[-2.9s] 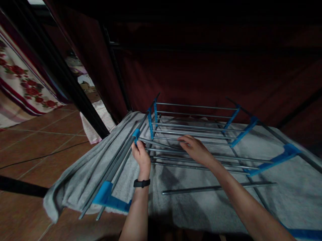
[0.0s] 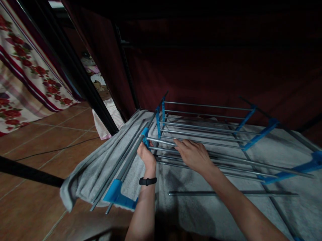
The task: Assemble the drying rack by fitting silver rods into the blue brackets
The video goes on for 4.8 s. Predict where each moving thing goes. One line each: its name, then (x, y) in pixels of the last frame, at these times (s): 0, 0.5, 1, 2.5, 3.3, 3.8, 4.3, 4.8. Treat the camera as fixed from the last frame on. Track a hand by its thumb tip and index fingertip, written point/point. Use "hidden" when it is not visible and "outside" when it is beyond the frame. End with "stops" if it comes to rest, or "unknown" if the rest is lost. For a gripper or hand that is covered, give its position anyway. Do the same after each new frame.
silver metal rod: (214, 155) (217, 152) (216, 150) (212, 148) (223, 148) (221, 145) (215, 144) (219, 144)
left hand: (140, 141)/(150, 144) (140, 142)/(150, 143) (139, 142)/(150, 143) (161, 153)/(159, 145) (196, 160)/(199, 153) (270, 158)/(270, 151) (287, 159)/(285, 157) (300, 162)/(304, 157)
right hand: (177, 149)/(174, 141) (178, 147)/(174, 140) (178, 146)/(173, 140) (173, 145)/(172, 141) (271, 173)/(262, 163) (308, 169)/(309, 161) (305, 165)/(301, 156) (306, 165)/(302, 156)

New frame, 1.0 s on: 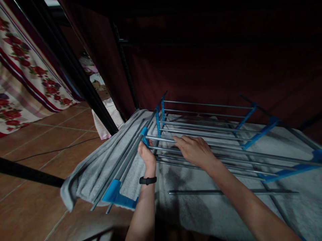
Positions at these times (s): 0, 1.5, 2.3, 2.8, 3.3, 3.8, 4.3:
silver metal rod: (216, 149) (210, 147) (220, 146) (217, 144) (213, 143) (216, 143) (217, 144)
left hand: (139, 141)/(150, 142) (161, 153)/(159, 145) (196, 160)/(199, 152) (271, 157)/(271, 149) (287, 158)/(286, 156) (301, 160)/(305, 155) (300, 160)/(305, 155)
right hand: (178, 146)/(173, 139) (173, 144)/(172, 140) (272, 172)/(263, 162) (309, 168)/(310, 160) (306, 163)/(302, 155) stops

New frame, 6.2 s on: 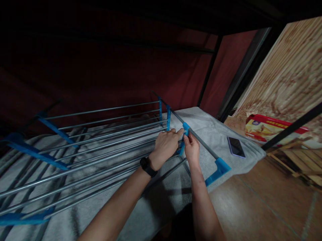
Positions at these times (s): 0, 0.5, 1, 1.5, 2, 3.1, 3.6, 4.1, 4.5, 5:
silver metal rod: (123, 152) (123, 152) (124, 152) (123, 151) (123, 152) (108, 160) stops
silver metal rod: (166, 175) (166, 175) (166, 175) (166, 175) (166, 175) (148, 193) (136, 194) (131, 197) (127, 202) (132, 202)
left hand: (176, 138)/(183, 131) (177, 138)/(183, 131) (178, 137)/(183, 131) (178, 138)/(182, 131) (176, 137)/(179, 135) (152, 193)/(160, 180) (138, 198)/(150, 185) (132, 203)/(145, 186) (124, 208)/(133, 194) (103, 221)/(114, 209)
right hand: (185, 136)/(183, 131) (185, 136)/(183, 131) (184, 138)/(183, 131) (184, 138)/(184, 130) (185, 141)/(183, 133) (185, 144)/(182, 139) (183, 143)/(183, 136) (186, 152)/(191, 144) (133, 197)/(130, 193) (138, 200)/(135, 195)

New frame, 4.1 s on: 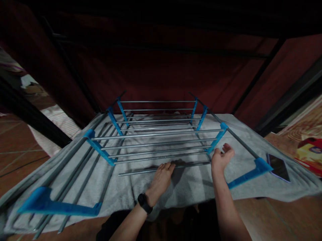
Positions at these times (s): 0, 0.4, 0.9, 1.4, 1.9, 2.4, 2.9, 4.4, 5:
silver metal rod: (167, 168) (166, 170) (169, 171) (163, 181) (165, 180) (158, 183) (150, 187) (152, 198) (150, 192)
left hand: (165, 174)/(175, 166) (161, 174)/(167, 168) (147, 176)/(153, 173) (124, 214)/(130, 204) (89, 222)/(82, 212) (73, 220)/(52, 211) (65, 214)/(34, 209) (66, 212)/(37, 205) (62, 209)/(42, 200)
right hand: (218, 149)/(225, 144) (169, 169)/(166, 166) (170, 173)/(166, 170) (160, 182)/(152, 181) (156, 186)/(147, 187) (149, 187)/(146, 183) (145, 190)/(141, 183) (143, 200)/(138, 191) (142, 193)/(138, 186)

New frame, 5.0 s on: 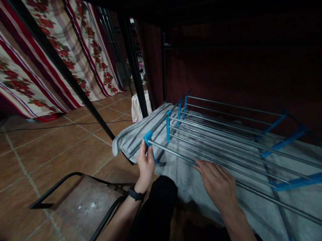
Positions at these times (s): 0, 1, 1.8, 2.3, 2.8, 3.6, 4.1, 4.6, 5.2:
silver metal rod: (211, 172) (212, 167) (213, 171) (208, 168) (215, 162) (219, 164) (227, 170) (224, 169) (225, 165)
left hand: (152, 148)/(145, 138) (156, 146)/(146, 134) (154, 155)/(147, 139) (185, 162)/(195, 154) (191, 154)/(197, 147) (230, 170)/(251, 166) (240, 179)/(252, 175) (238, 178)/(247, 176) (241, 172)/(253, 172)
right hand: (198, 170)/(196, 162) (198, 166)/(196, 158) (196, 166)/(195, 159) (196, 164)/(194, 157) (223, 166)/(218, 157) (237, 168)/(237, 156) outside outside outside

